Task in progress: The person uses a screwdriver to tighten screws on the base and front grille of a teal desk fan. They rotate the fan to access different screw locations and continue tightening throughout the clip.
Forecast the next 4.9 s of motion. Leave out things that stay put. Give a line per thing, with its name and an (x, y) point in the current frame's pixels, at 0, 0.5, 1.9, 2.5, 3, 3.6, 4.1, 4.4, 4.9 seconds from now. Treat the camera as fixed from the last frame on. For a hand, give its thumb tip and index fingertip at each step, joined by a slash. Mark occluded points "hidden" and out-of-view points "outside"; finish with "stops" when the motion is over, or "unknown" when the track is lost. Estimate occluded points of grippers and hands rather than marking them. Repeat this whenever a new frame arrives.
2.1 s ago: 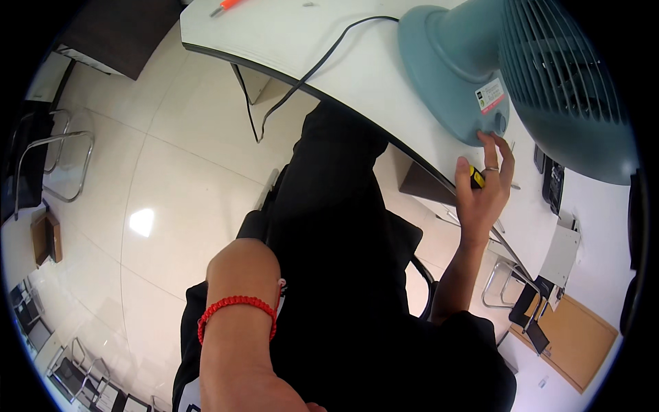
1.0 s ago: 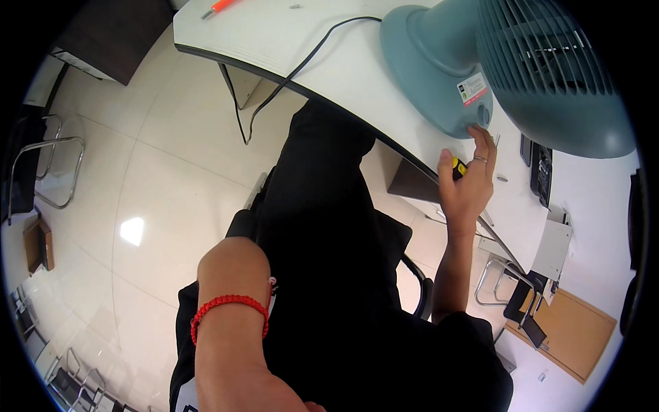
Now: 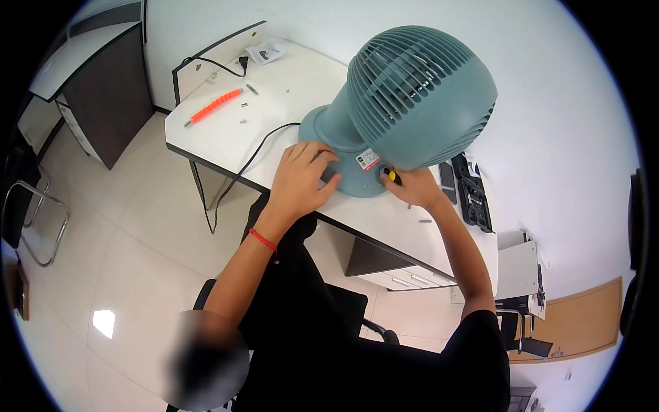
black and yellow screwdriver: (394, 177) (389, 179) (552, 36) (490, 25) (487, 26) (486, 39) (486, 68) (488, 90) (480, 132)
left hand: (332, 176)/(332, 162) (335, 179)/(332, 156) (340, 180)/(336, 152) (340, 180)/(336, 153) (339, 182)/(336, 155) (349, 194)/(337, 154) (352, 199)/(338, 153) stops

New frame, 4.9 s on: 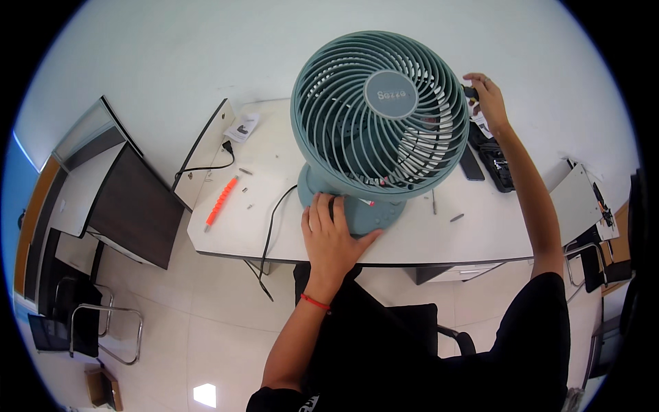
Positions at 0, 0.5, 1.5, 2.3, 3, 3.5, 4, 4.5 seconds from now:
teal desk fan: (376, 130) (376, 131) (374, 133) (373, 124) (374, 145) (375, 130) stops
black and yellow screwdriver: (471, 93) (480, 141) (461, 220) (397, 200) (318, 100) (311, 26) (339, 3) (345, 0)
left hand: (375, 230)/(339, 196) (376, 230)/(349, 198) (373, 230)/(350, 197) (377, 238)/(352, 202) (378, 228)/(346, 194) stops
right hand: (472, 78)/(462, 77) (494, 139)/(484, 138) (460, 248)/(451, 250) (333, 263)/(338, 251) (224, 101)/(242, 78) (234, 16)/(266, 12) outside outside

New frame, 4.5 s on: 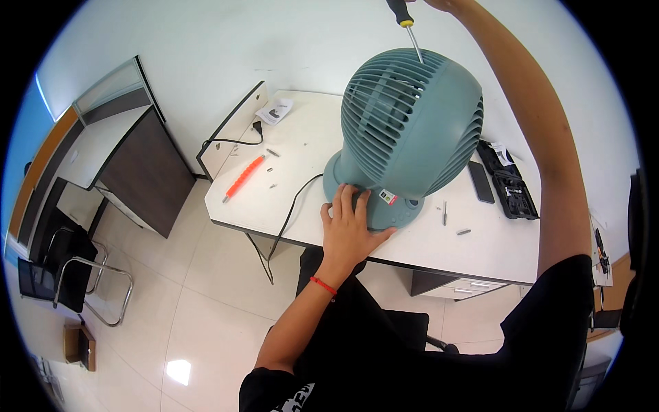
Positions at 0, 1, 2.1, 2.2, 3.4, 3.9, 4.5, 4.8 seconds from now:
teal desk fan: (405, 137) (400, 136) (434, 106) (410, 98) (398, 134) stops
black and yellow screwdriver: (402, 14) (395, 27) (362, 158) (372, 205) (445, 233) (462, 226) (477, 188) (477, 181)
left hand: (391, 231)/(366, 193) (389, 229)/(364, 192) (388, 231)/(368, 193) (390, 230)/(368, 192) (384, 230)/(361, 192) (384, 230)/(360, 192) (384, 224)/(359, 191) (372, 199)/(330, 169)
right hand: outside outside (338, 149)/(352, 120) (343, 187)/(365, 158) (436, 273)/(446, 266) (470, 251)/(472, 233) (491, 201)/(486, 190) (488, 191)/(485, 182)

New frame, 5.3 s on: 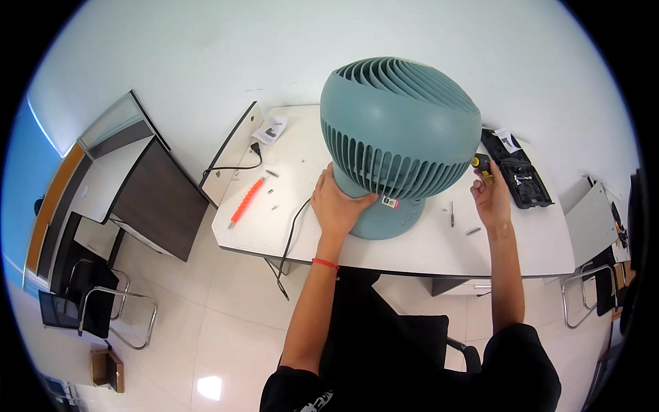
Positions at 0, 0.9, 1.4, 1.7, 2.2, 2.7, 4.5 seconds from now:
black and yellow screwdriver: (481, 163) (485, 131) (472, 95) (463, 76) (449, 53) (437, 36) (369, 20)
right hand: (491, 162)/(481, 163) (477, 114)/(474, 119) (464, 86)/(460, 88) (456, 70)/(454, 73) (445, 45)/(442, 44) (435, 21)/(435, 16) outside

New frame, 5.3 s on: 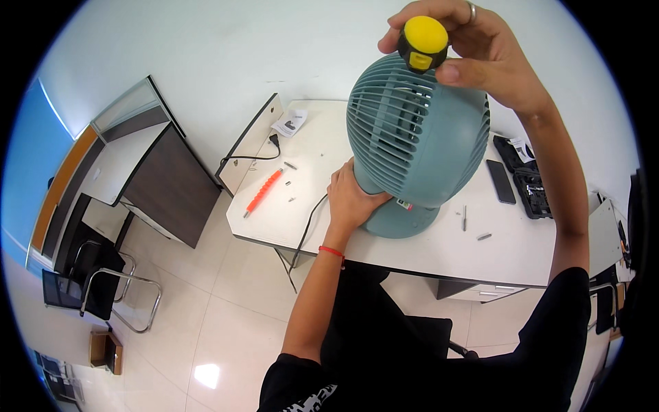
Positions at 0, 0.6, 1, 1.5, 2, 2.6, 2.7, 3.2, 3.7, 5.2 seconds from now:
black and yellow screwdriver: (422, 46) (411, 30) (426, 13) (427, 16) (426, 15) (451, 25) (456, 29) (478, 57) (503, 101) (489, 233)
right hand: (428, 80)/(387, 26) (402, 48)/(378, 6) outside outside outside (449, 7)/(456, 5) (454, 11)/(461, 12) (484, 43)/(481, 46) (506, 89)/(507, 100) (491, 251)/(484, 247)

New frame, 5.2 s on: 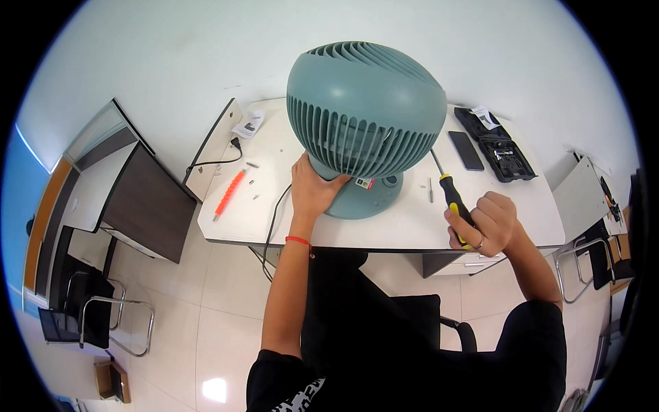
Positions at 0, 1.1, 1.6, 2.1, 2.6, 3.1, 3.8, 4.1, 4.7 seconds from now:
teal desk fan: (366, 126) (358, 106) (372, 121) stops
black and yellow screwdriver: (453, 198) (316, 132) (313, 54) (318, 14) outside outside (328, 3) (331, 11) (367, 144)
right hand: (458, 216)/(449, 212) (307, 150)/(300, 108) (267, 40)/(298, 14) outside outside outside outside (294, 27)/outside (349, 181)/(359, 155)

